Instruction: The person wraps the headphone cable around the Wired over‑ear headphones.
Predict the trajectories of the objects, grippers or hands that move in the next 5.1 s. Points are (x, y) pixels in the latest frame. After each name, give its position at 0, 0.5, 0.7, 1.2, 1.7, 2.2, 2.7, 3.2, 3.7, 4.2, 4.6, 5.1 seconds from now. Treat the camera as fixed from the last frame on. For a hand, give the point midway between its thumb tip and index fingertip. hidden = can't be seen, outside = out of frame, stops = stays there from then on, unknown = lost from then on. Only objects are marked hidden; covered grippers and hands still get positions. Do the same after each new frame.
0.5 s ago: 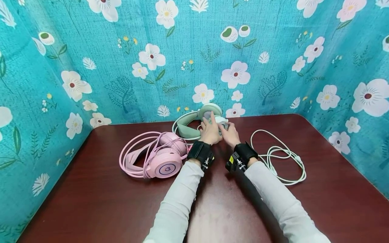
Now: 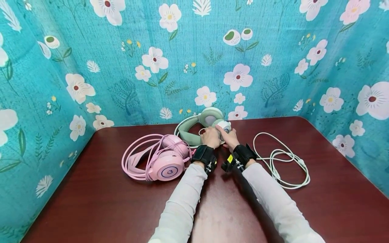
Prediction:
mint green wired over-ear headphones: (205, 126) (209, 129) (214, 129) (222, 131) (221, 137) (217, 141) (215, 142) (209, 137) (213, 143) (213, 141) (214, 141) (214, 144)
left hand: (212, 134) (217, 136) (222, 138) (226, 153) (201, 163) (196, 172) (188, 173) (186, 170) (185, 171) (186, 167) (187, 168) (186, 171)
right hand: (222, 127) (221, 130) (224, 130) (242, 130) (242, 130) (239, 132) (237, 133) (216, 147) (211, 172) (210, 170) (210, 169) (203, 173)

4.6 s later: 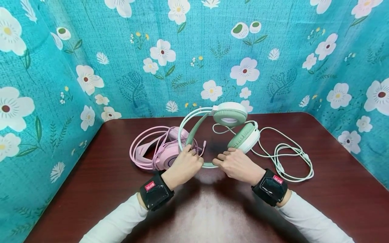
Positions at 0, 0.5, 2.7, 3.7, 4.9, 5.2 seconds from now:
mint green wired over-ear headphones: (220, 134) (220, 137) (218, 129) (217, 126) (212, 125) (212, 131)
left hand: (194, 160) (192, 162) (182, 158) (184, 155) (181, 154) (181, 156)

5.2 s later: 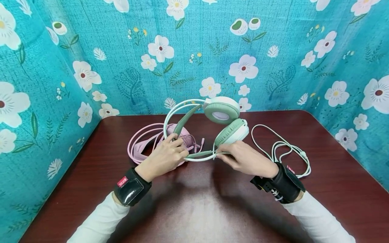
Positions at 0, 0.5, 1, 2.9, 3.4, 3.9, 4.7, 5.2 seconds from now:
mint green wired over-ear headphones: (210, 128) (212, 135) (219, 143) (233, 145) (227, 136) (221, 129) (211, 124) (209, 124)
left hand: (179, 154) (182, 159) (183, 163) (193, 167) (189, 161) (187, 158) (185, 154) (183, 155)
right hand: (214, 158) (215, 153) (228, 127) unknown

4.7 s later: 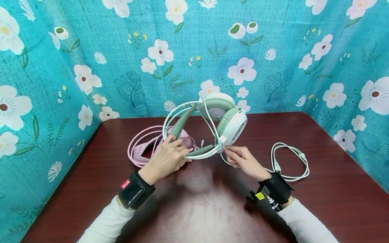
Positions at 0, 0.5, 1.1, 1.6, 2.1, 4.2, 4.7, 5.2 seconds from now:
mint green wired over-ear headphones: (210, 126) (208, 126) (206, 128) (209, 134) (214, 141) (236, 150) (231, 140) (220, 129)
left hand: (185, 156) (182, 157) (181, 158) (181, 161) (180, 163) (193, 172) (191, 166) (187, 160)
right hand: (220, 155) (219, 159) (220, 157) (217, 159) (217, 147) unknown

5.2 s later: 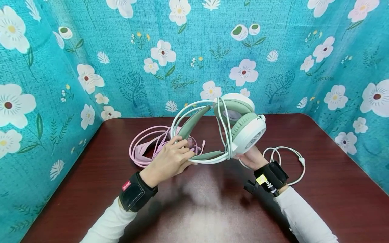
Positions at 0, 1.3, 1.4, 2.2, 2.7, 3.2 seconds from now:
mint green wired over-ear headphones: (222, 129) (214, 125) (214, 126) (213, 133) (216, 139) (218, 140)
right hand: (228, 139) (219, 160) (220, 162) (218, 154) (227, 133) (231, 120)

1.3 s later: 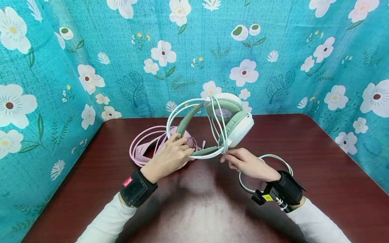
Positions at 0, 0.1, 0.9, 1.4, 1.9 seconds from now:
mint green wired over-ear headphones: (214, 126) (214, 126) (213, 134) (217, 139) (218, 140)
left hand: (186, 154) (186, 155) (184, 159) (185, 162) (186, 165)
right hand: (219, 160) (221, 162) (218, 154) (228, 134) (232, 120)

